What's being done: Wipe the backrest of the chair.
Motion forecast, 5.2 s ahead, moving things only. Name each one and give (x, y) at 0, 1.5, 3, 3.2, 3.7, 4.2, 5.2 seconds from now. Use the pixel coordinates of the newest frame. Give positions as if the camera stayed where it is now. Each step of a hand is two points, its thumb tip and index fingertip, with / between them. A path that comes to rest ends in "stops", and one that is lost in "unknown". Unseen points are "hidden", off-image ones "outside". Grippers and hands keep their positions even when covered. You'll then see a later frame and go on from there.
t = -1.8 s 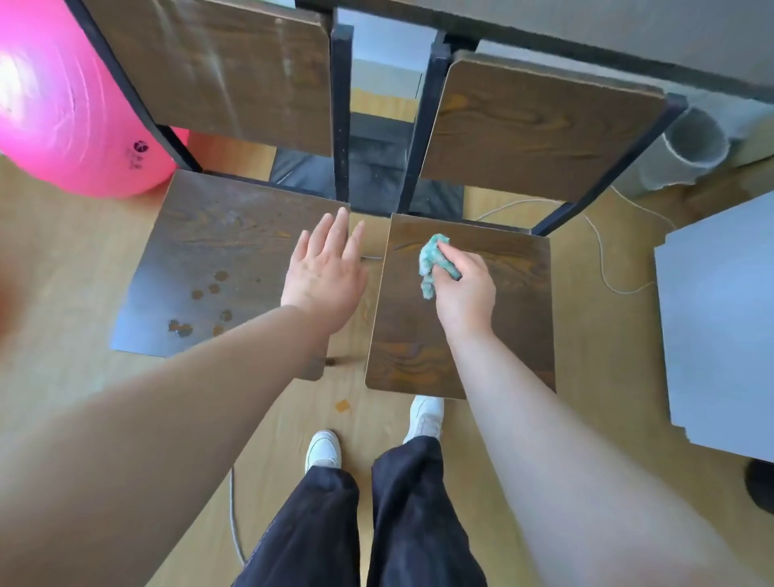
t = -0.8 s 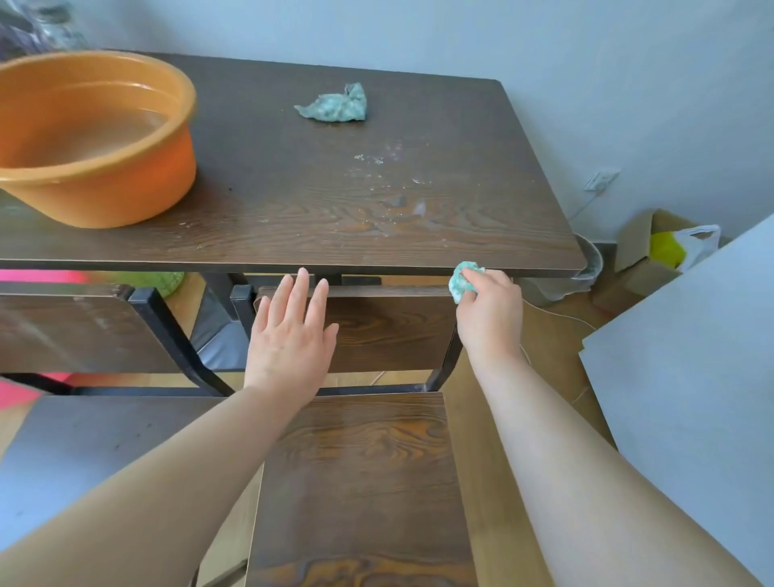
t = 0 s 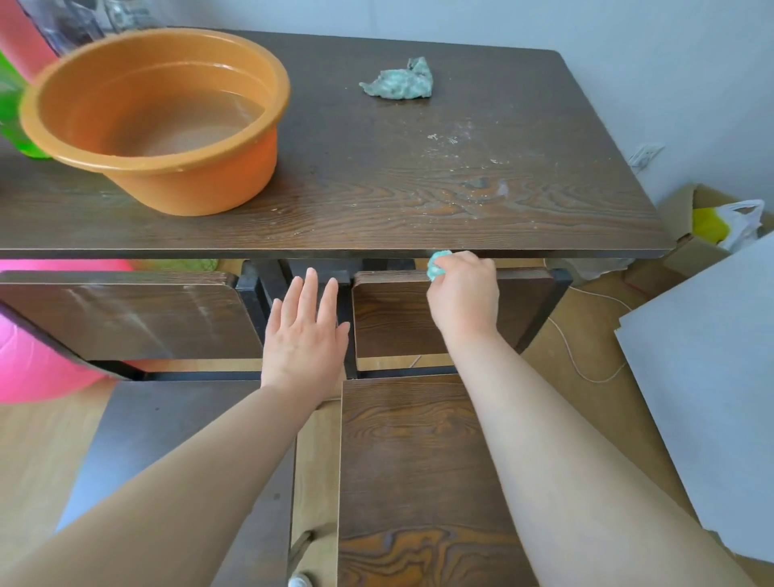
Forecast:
teal and white cleaning cloth: (438, 263) (538, 327) (458, 389) (485, 387) (495, 380) (413, 393) (346, 418)
left hand: (343, 317)/(328, 274) (395, 383)/(380, 347) (356, 408)/(343, 372) (389, 405)/(374, 371) (392, 407)/(374, 379) (352, 418)/(335, 393) (312, 446)/(292, 420)
right hand: (436, 274)/(448, 254) (539, 337)/(543, 320) (463, 392)/(463, 375) (491, 388)/(491, 374) (499, 382)/(498, 373) (414, 398)/(416, 385) (349, 418)/(344, 408)

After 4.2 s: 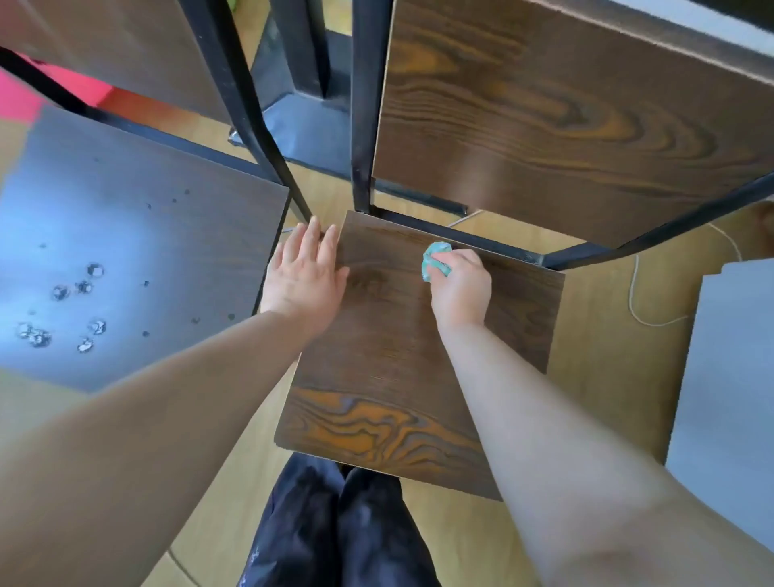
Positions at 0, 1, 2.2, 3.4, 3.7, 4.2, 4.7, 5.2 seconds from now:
teal and white cleaning cloth: (435, 259) (336, 258) (500, 247) (506, 246) (498, 243) (466, 234) (398, 215) (384, 211)
left hand: (342, 261)/(329, 221) (280, 278)/(262, 236) (383, 276)/(377, 234) (385, 288)/(378, 248) (379, 287)/(371, 246) (366, 290)/(357, 251) (346, 280)/(335, 241) (339, 279)/(326, 240)
right hand: (433, 266)/(442, 250) (340, 260)/(338, 245) (492, 263)/(498, 244) (507, 259)/(508, 238) (497, 251)/(502, 238) (467, 238)/(470, 228) (398, 219)/(399, 209) (382, 208)/(382, 205)

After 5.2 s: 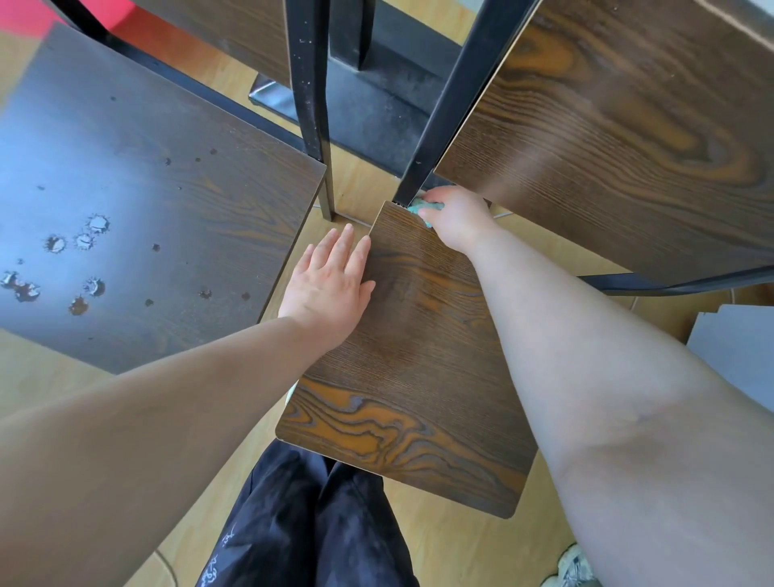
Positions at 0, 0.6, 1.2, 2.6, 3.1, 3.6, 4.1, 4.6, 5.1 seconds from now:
teal and white cleaning cloth: (422, 207) (422, 208) (423, 215) (394, 282) (360, 374) (378, 358) (401, 225) (391, 256) (364, 350)
left hand: (371, 274)/(363, 230) (363, 295)/(356, 249) (360, 299)/(352, 251) (333, 325)/(326, 277) (305, 430)/(299, 381) (321, 382)/(316, 331) (343, 279)/(342, 232) (339, 295)/(337, 247) (321, 361)/(318, 309)
right hand: (422, 204)/(420, 199) (434, 205)/(428, 196) (432, 223)/(426, 211) (399, 293)/(395, 274) (368, 388)/(362, 365) (384, 357)/(378, 335) (410, 228)/(406, 207) (398, 264)/(392, 243) (363, 359)/(362, 337)

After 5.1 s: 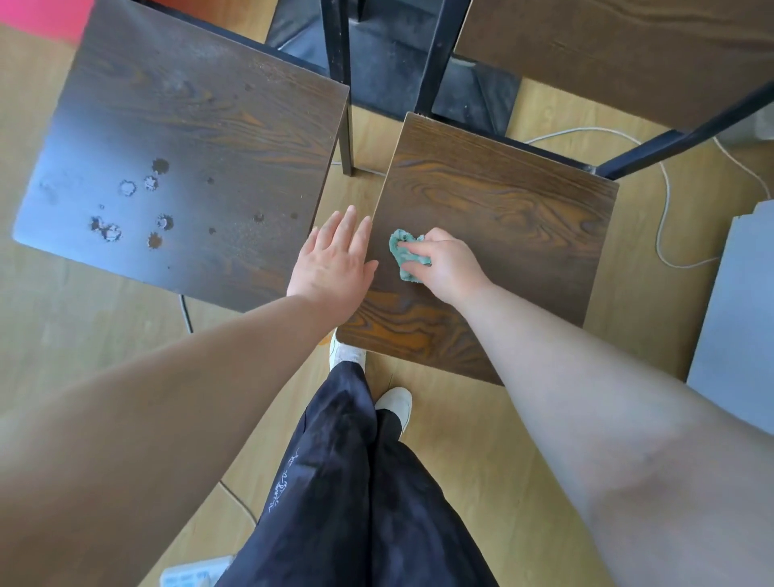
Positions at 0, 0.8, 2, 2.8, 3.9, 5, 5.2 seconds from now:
teal and white cleaning cloth: (406, 254) (449, 250) (412, 302) (528, 377) (457, 318) (326, 333) (299, 364)
left hand: (371, 256)/(361, 212) (384, 259)/(379, 215) (370, 291)/(364, 250) (442, 360)/(446, 315) (359, 303)/(366, 262) (288, 314)/(293, 268) (267, 314)/(271, 265)
right hand: (407, 261)/(402, 243) (449, 238)/(448, 232) (413, 305)/(421, 302) (533, 388)/(533, 368) (458, 329)/(463, 310) (329, 346)/(329, 333) (301, 362)/(304, 341)

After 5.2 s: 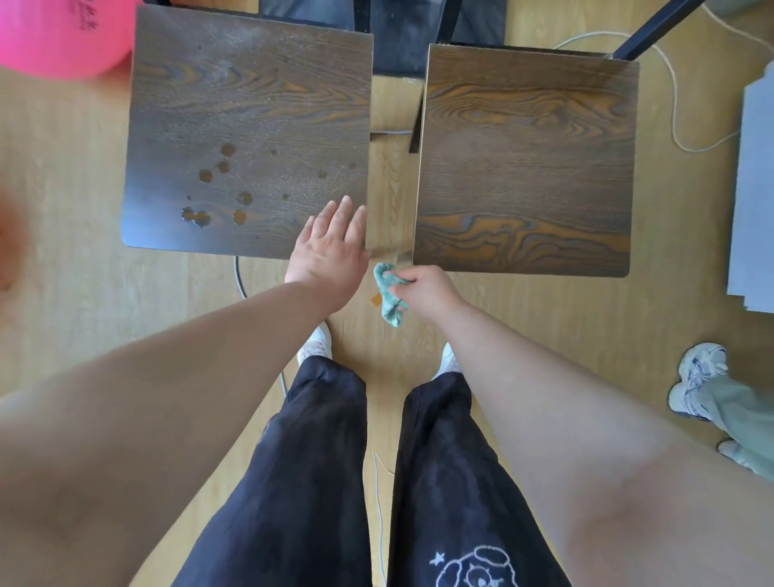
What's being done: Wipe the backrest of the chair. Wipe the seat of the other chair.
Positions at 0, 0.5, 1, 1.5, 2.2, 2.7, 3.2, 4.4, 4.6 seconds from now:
teal and white cleaning cloth: (391, 293) (389, 152) outside outside (153, 40) (253, 122) (264, 155) (285, 153) (287, 155)
left hand: (362, 245)/(354, 203) (281, 139)/(263, 43) outside outside outside (171, 128)/(164, 90) (210, 150)/(200, 114) (277, 168)/(278, 175) (273, 161)/(272, 169)
right hand: (393, 289)/(389, 273) (395, 158)/(391, 130) outside outside (144, 16)/(177, 7) (252, 115)/(265, 108) (273, 137)/(275, 142) (312, 148)/(310, 148) (316, 147)/(317, 147)

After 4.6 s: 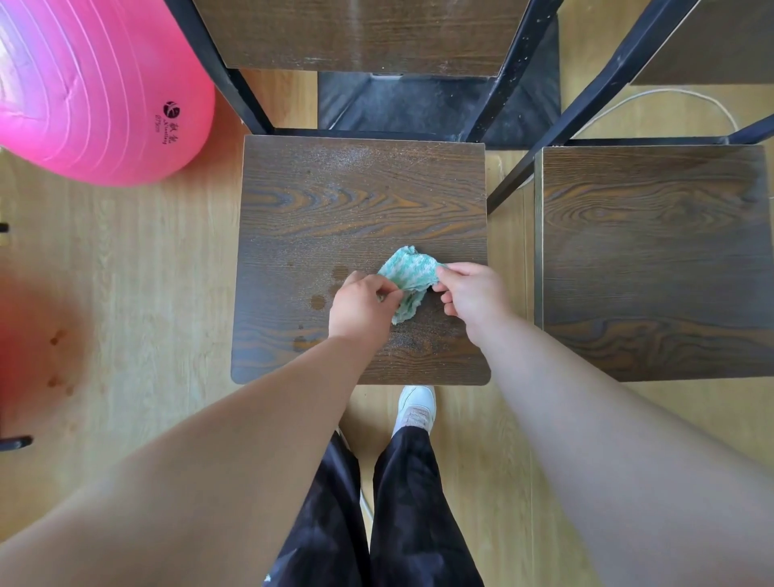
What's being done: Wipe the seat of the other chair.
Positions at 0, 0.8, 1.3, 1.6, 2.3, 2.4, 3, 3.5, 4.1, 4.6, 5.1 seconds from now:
teal and white cleaning cloth: (409, 278) (396, 286) (401, 285) (400, 284) (396, 286) (395, 285) (386, 174) (366, 281) (364, 263) stops
left hand: (397, 288)/(394, 295) (351, 283)/(364, 279) (363, 280)/(367, 274) (377, 252)/(384, 255) (361, 275)/(367, 288) (350, 276)/(354, 283) (293, 173)/(287, 165) (305, 318)/(285, 313) (298, 252)/(298, 249) (303, 271)/(303, 264) (307, 268)/(291, 255)
right hand: (441, 269)/(437, 266) (435, 288)/(406, 263) (423, 283)/(420, 285) (404, 291)/(403, 292) (424, 284)/(420, 285) (438, 276)/(431, 275) (472, 175)/(471, 168) (432, 319)/(429, 319) (424, 244)/(423, 243) (425, 259)/(428, 273) (420, 279)/(423, 287)

